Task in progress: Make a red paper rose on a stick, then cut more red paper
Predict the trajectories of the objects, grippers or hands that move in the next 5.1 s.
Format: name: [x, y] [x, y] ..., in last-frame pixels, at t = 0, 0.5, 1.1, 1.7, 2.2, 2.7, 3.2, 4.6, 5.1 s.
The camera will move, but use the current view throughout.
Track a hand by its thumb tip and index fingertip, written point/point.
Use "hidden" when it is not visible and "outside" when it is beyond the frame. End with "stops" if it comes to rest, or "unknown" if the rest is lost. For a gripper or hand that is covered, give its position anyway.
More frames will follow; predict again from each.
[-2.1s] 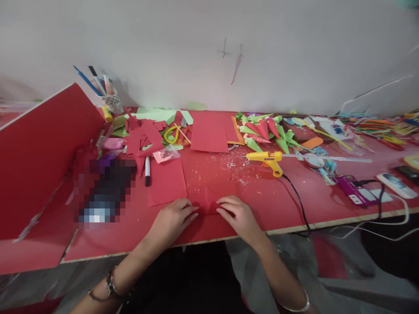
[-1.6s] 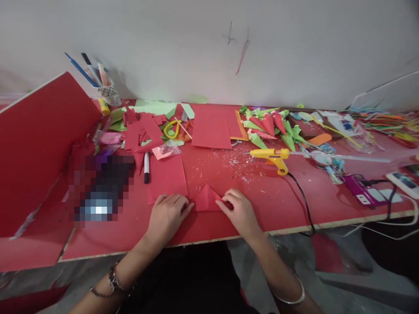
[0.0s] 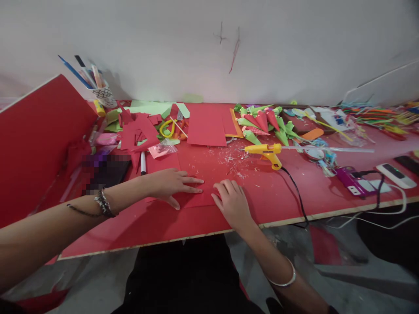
red paper square folded into a triangle: [205, 196] [206, 194] [208, 197] [208, 197] [207, 190] [197, 186] [193, 184] [192, 184] [210, 162]
left hand: [180, 208]/[204, 193] [179, 206]/[204, 194] [179, 207]/[205, 194] [180, 207]/[206, 191] [197, 206]/[215, 183] [188, 181]/[184, 186] [172, 173]/[169, 181] [171, 183]/[167, 194] [148, 168]/[164, 165]
right hand: [214, 193]/[214, 190] [187, 227]/[185, 207] [225, 219]/[220, 204] [223, 210]/[224, 194] [216, 191]/[217, 197] [203, 184]/[201, 180] [207, 176]/[214, 188] [208, 181]/[205, 175] [213, 165]/[219, 176]

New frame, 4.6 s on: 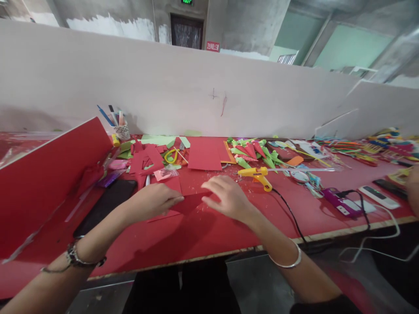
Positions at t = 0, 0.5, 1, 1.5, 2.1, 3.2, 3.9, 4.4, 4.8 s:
red paper square folded into a triangle: [194, 199] [209, 180] [185, 179] [192, 189] [187, 191] [193, 179] [193, 178] [194, 183] [192, 184]
left hand: [177, 198]/[171, 209] [158, 184]/[171, 183] [182, 178]/[191, 179] [188, 192]/[190, 189] [183, 182]/[182, 190] [188, 185]/[184, 189] [192, 185]/[191, 195] [193, 189]/[190, 194] [194, 192]/[193, 194]
right hand: [208, 196]/[206, 191] [212, 181]/[218, 191] [194, 181]/[191, 182] [198, 180]/[192, 182] [206, 185]/[194, 172] [200, 180]/[199, 183] [195, 185]/[196, 190] [193, 190]/[195, 192] [194, 190]/[192, 188]

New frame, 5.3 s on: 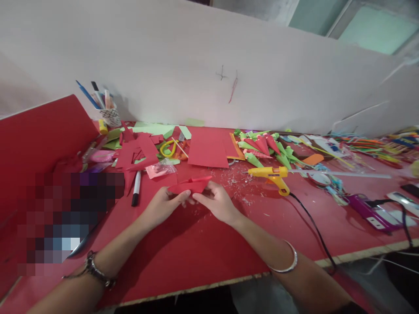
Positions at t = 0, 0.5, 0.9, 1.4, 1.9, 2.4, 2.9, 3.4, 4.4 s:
red paper square folded into a triangle: [191, 187] [190, 188] [189, 190] [189, 187] [188, 193] [191, 191] [191, 190] [193, 193] [199, 197]
left hand: [191, 192]/[192, 203] [186, 187]/[189, 191] [195, 198]/[190, 205] [195, 198]/[191, 205] [192, 194]/[184, 209] [201, 203]/[190, 220] [201, 201]/[188, 214] [203, 207]/[189, 221] [200, 217]/[194, 230]
right hand: [194, 194]/[192, 188] [195, 192]/[200, 194] [195, 193]/[200, 186] [198, 187]/[201, 202] [195, 193]/[203, 207] [199, 187]/[205, 204] [197, 190]/[199, 191] [199, 188]/[205, 193] [190, 205]/[197, 214]

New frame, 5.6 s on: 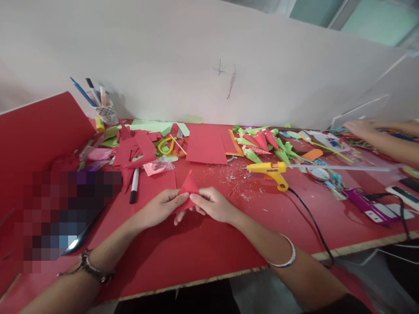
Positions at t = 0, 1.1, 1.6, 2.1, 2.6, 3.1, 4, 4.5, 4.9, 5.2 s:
red paper square folded into a triangle: [189, 188] [190, 200] [184, 193] [186, 198] [188, 199] [187, 196] [186, 193] [185, 189] stops
left hand: [191, 196]/[186, 215] [193, 195]/[182, 211] [183, 182]/[185, 196] unknown
right hand: [190, 196]/[197, 211] [192, 189]/[202, 205] [189, 201]/[189, 181] [193, 192]/[193, 195] [192, 192]/[198, 190] [194, 187]/[203, 202] [197, 188]/[190, 184] [195, 191]/[192, 193] [196, 187]/[198, 190] [195, 189]/[197, 189]

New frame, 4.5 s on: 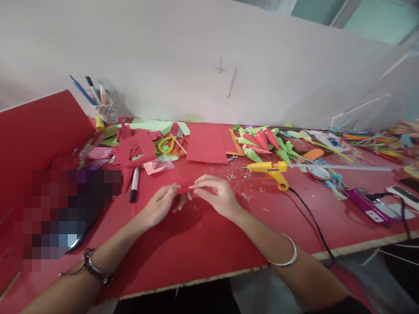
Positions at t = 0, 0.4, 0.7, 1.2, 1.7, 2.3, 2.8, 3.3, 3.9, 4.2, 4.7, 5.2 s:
red paper square folded into a triangle: [185, 188] [187, 189] [185, 186] [186, 182] [190, 179] [184, 190] [182, 188] [182, 187] [184, 184] [184, 182] [199, 170] [187, 171]
red paper square sheet: [151, 185] [151, 185] [151, 185] [151, 185] [151, 185] [151, 185] [151, 185] [151, 185] [151, 185] [151, 185] [151, 185] [157, 194]
left hand: [182, 187]/[189, 201] [186, 192]/[193, 205] [192, 192]/[184, 207] [191, 187]/[190, 201] [187, 185]/[187, 196] [182, 184]/[177, 197] [185, 185]/[176, 200] [193, 191]/[186, 206] [188, 190]/[180, 206] [186, 189]/[177, 210] [163, 166]/[177, 182] [169, 244]/[169, 204]
right hand: [195, 190]/[192, 192] [196, 186]/[199, 189] [195, 188]/[197, 188] [194, 188]/[194, 191] [194, 189]/[198, 196] [188, 198]/[196, 205] [189, 199]/[193, 211] [189, 197]/[191, 208] [190, 193]/[191, 205] [190, 192]/[193, 204] [200, 178]/[199, 188] [203, 176]/[200, 175]

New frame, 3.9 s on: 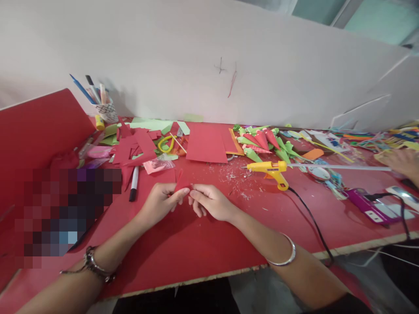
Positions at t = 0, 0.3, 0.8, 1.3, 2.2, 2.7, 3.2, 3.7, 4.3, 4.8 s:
red paper square folded into a triangle: [184, 183] [184, 181] [198, 169] [187, 170] stops
red paper square sheet: [147, 185] [147, 185] [147, 185] [157, 193] [158, 230] [154, 236] [209, 236] [205, 234] [203, 244] [200, 238]
left hand: [187, 190]/[180, 206] [186, 188]/[177, 209] [163, 165]/[177, 181] [168, 243]/[168, 203] [168, 276]/[184, 244] [159, 268]/[176, 252] [185, 250]/[193, 222] [196, 213]/[197, 184] [197, 232]/[203, 209] [206, 247]/[202, 201]
right hand: [190, 192]/[191, 205] [190, 192]/[192, 204] [200, 177]/[199, 187] [203, 175]/[200, 175] [180, 203]/[177, 185] [188, 229]/[177, 203] [236, 234]/[220, 238] [236, 241]/[228, 244] [213, 229]/[219, 232] [203, 217]/[210, 220]

